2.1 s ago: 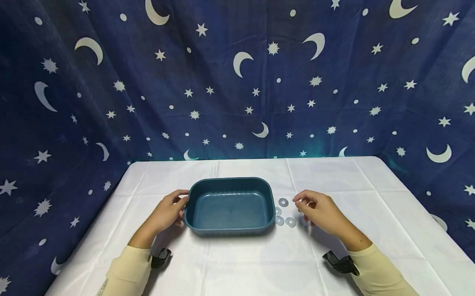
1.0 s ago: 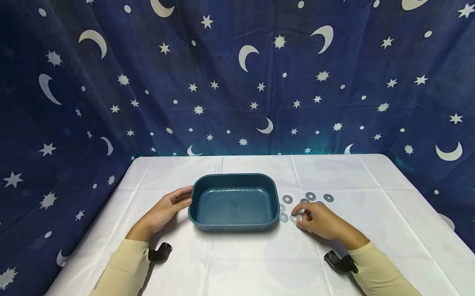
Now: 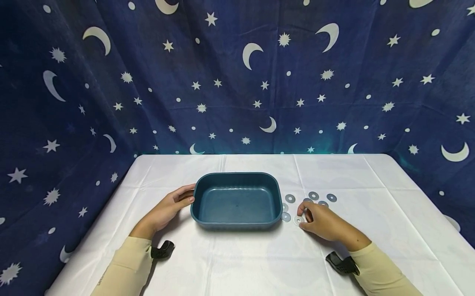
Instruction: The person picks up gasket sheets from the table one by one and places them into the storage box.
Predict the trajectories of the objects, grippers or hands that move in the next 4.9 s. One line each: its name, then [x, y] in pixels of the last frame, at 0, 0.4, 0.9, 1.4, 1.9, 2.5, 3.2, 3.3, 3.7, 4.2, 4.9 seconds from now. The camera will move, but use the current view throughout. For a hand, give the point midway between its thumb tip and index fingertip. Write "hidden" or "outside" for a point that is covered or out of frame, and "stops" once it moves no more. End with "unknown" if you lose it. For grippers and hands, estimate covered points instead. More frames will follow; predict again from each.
round metal washer gasket: [298, 220] [298, 221] [296, 221] [285, 205] [254, 200] [240, 209] [238, 213] stops
right hand: [301, 222] [302, 222] [301, 221] [289, 205] [256, 202] [242, 207] [240, 211] [240, 211] [239, 211] [244, 202] [284, 198]

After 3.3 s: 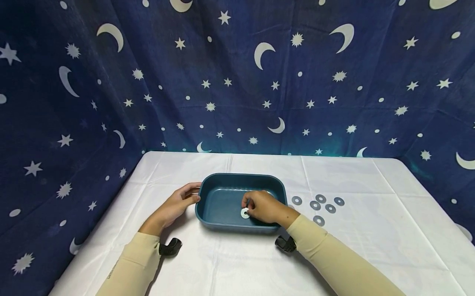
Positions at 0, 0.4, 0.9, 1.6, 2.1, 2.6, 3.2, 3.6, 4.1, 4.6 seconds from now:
right hand: [247, 211] [246, 211] [252, 203] [292, 200] [295, 209] [294, 220] [294, 220] [295, 221] [296, 220] [301, 217]

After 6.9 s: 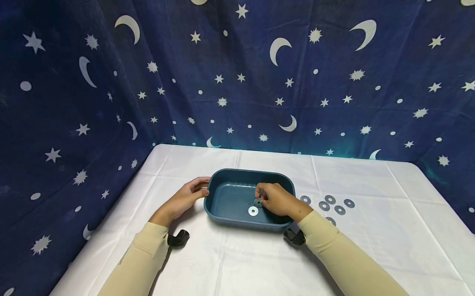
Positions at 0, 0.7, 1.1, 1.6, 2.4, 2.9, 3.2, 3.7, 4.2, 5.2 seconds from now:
round metal washer gasket: [300, 208] [300, 208] [300, 208] [300, 208] [300, 208] [301, 207] [301, 207] [302, 209] [302, 208] [283, 195]
right hand: [260, 201] [258, 196] [272, 183] [299, 188] [299, 207] [300, 209] [301, 211] [302, 211] [305, 207] [283, 196]

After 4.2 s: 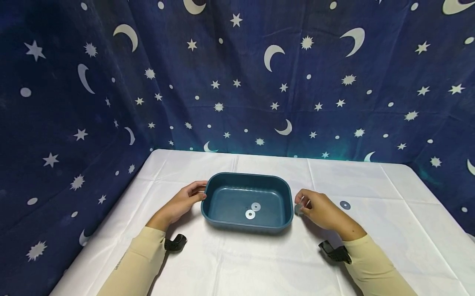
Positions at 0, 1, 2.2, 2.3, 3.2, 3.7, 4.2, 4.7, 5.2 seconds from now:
round metal washer gasket: [298, 210] [279, 197] [260, 215] stops
right hand: [301, 208] [279, 198] [262, 212] [262, 213] [257, 206] [283, 191] [299, 192] [302, 203] [303, 205]

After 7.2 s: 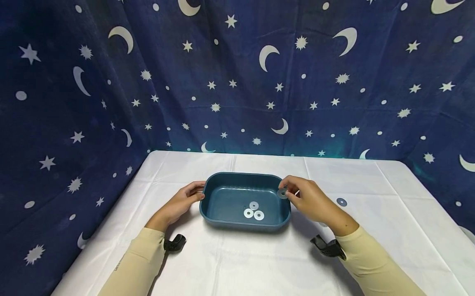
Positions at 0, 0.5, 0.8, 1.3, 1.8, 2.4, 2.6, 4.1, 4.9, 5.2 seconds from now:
round metal washer gasket: [282, 193] [260, 195] [249, 202] [237, 208] [236, 211] stops
right hand: [285, 193] [261, 197] [250, 201] [240, 208] [239, 209] [240, 208] [240, 208] [309, 196] [321, 208] [321, 209]

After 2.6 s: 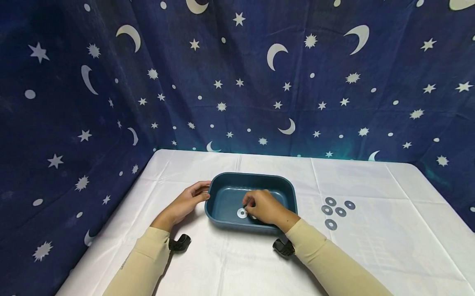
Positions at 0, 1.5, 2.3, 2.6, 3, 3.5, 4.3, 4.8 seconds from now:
round metal washer gasket: [327, 210] [327, 210] [327, 210] [327, 209] [328, 211] [325, 211] [304, 195] [278, 192]
right hand: [246, 209] [316, 198] [329, 210] [329, 211] [330, 212] [327, 211] [305, 196] [279, 192]

